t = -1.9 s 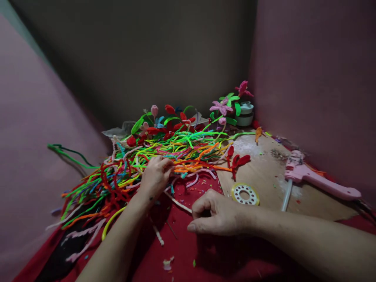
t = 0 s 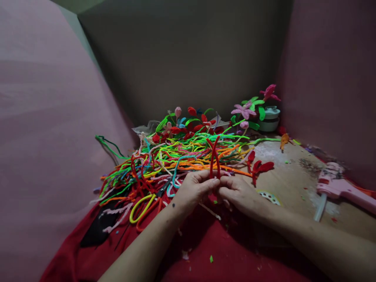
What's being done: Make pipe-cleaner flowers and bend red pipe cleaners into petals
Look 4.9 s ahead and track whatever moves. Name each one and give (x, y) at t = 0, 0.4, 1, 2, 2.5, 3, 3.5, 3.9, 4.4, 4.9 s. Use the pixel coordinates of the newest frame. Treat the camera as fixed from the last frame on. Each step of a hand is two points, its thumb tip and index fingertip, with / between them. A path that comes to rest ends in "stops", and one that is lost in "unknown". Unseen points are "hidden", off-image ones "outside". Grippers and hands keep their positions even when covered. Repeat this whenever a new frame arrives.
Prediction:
red pipe cleaner petal piece: (215, 166) (203, 164) (204, 170) (203, 167) (204, 169) (206, 171) (209, 172) (217, 173) (217, 185) (215, 176)
left hand: (223, 182)/(227, 175) (216, 175)/(217, 176) (218, 176)/(218, 183) (212, 172)/(207, 181) (212, 173)/(210, 177) (216, 175)/(213, 180) (216, 179)/(210, 188) (213, 179)/(218, 177) (209, 192)/(208, 198) (213, 181)/(210, 182)
right hand: (219, 193)/(218, 199) (216, 183)/(215, 187) (216, 179)/(220, 183) (214, 194)/(223, 203) (213, 189)/(219, 197) (214, 186)/(216, 193) (215, 184)/(218, 190) (217, 183)/(220, 188) (216, 196)/(219, 203) (219, 186)/(218, 193)

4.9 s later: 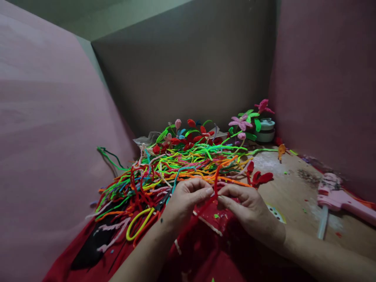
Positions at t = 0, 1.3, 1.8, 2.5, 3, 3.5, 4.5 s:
red pipe cleaner petal piece: (216, 188) (213, 186) (215, 192) (213, 193) (217, 206) (218, 208) (223, 187)
left hand: (213, 194)/(210, 195) (211, 190)/(212, 195) (214, 196)/(211, 205) (213, 192)/(210, 202) (215, 192)/(215, 196) (213, 191)/(213, 198) (222, 207)/(228, 209)
right hand: (219, 199)/(219, 207) (216, 195)/(219, 203) (218, 196)/(214, 200) (215, 199)/(216, 208) (212, 203)/(212, 213) (212, 207)/(213, 214) (222, 194)/(220, 190)

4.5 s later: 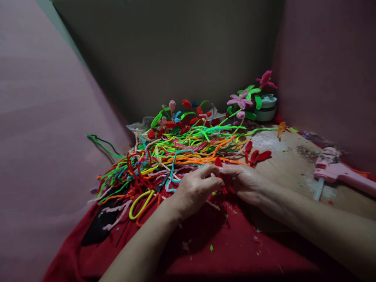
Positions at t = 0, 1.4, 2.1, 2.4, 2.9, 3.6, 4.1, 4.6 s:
red pipe cleaner petal piece: (220, 167) (215, 169) (217, 167) (218, 167) (219, 172) (212, 160) (210, 161) (209, 164)
left hand: (218, 185)/(225, 187) (215, 188)/(221, 188) (222, 178)/(218, 164) (222, 179)/(219, 168) (219, 185)/(218, 171) (210, 168)/(209, 171) (212, 174)/(210, 172) (211, 178)/(212, 173)
right hand: (218, 173)/(217, 169) (217, 180)/(219, 183) (214, 173)/(216, 182) (215, 170)/(214, 175) (217, 168)/(221, 174) (212, 177)/(217, 180) (217, 166)/(217, 167) (217, 175)/(215, 177)

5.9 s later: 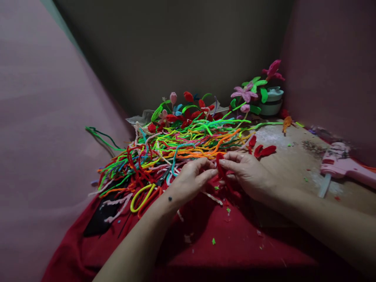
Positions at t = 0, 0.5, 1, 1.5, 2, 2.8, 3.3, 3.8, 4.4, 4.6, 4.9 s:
left hand: (219, 174)/(219, 174) (217, 166)/(212, 166) (219, 166)/(215, 170) (218, 167)/(217, 169) (223, 171)/(220, 172) (210, 165)/(211, 170) (228, 177)/(227, 175) (213, 170)/(213, 167) (217, 169)/(213, 171) (218, 169)/(213, 171) (219, 172)/(215, 172)
right hand: (218, 162)/(222, 167) (213, 175)/(214, 185) (212, 177)/(211, 184) (213, 176)/(215, 182) (215, 169)/(221, 175) (218, 164)/(223, 169) (215, 165)/(212, 167) (215, 170)/(216, 174) (213, 176)/(226, 185) stops

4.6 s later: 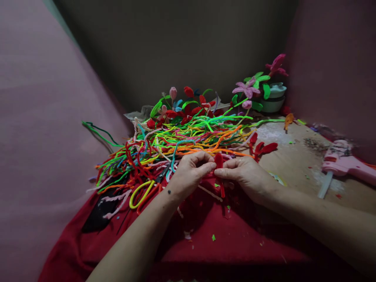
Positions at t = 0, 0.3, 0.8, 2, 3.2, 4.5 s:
red pipe cleaner petal piece: (219, 164) (219, 165) (216, 173) (215, 167) (225, 156) (223, 161)
left hand: (219, 165)/(214, 167) (219, 168)/(216, 169) (220, 167)/(218, 171) (220, 170)/(220, 173) (224, 173)/(229, 171) (225, 166)/(219, 174)
right hand: (214, 172)/(226, 182) (215, 173)/(227, 181) (214, 182)/(227, 190) (216, 181)/(220, 185) (219, 161)/(220, 163) (226, 150)/(217, 155)

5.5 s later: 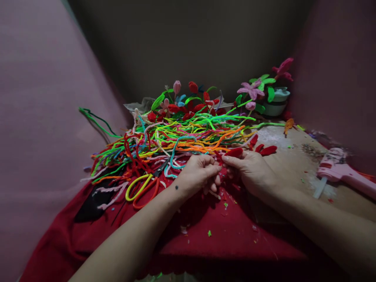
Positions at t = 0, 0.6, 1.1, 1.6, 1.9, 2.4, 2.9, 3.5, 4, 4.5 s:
red pipe cleaner petal piece: (233, 154) (231, 154) (231, 154) (229, 158) (229, 159) (230, 157) (231, 157) (235, 155) (258, 134) hidden
left hand: (225, 169)/(221, 173) (221, 160)/(220, 159) (222, 170)/(227, 168) (221, 166)/(218, 171) (216, 169)/(215, 174) (214, 155)/(214, 165) (220, 168)/(216, 177) (212, 168)/(215, 161) (246, 141)/(242, 152) (234, 120)/(232, 118)
right hand: (222, 157)/(225, 164) (222, 159)/(222, 160) (222, 162)/(226, 163) (221, 162)/(218, 163) (219, 166)/(223, 171) (222, 164)/(231, 171) (222, 161)/(220, 165) (224, 158)/(223, 162) (214, 208)/(229, 219) (238, 114)/(237, 128)

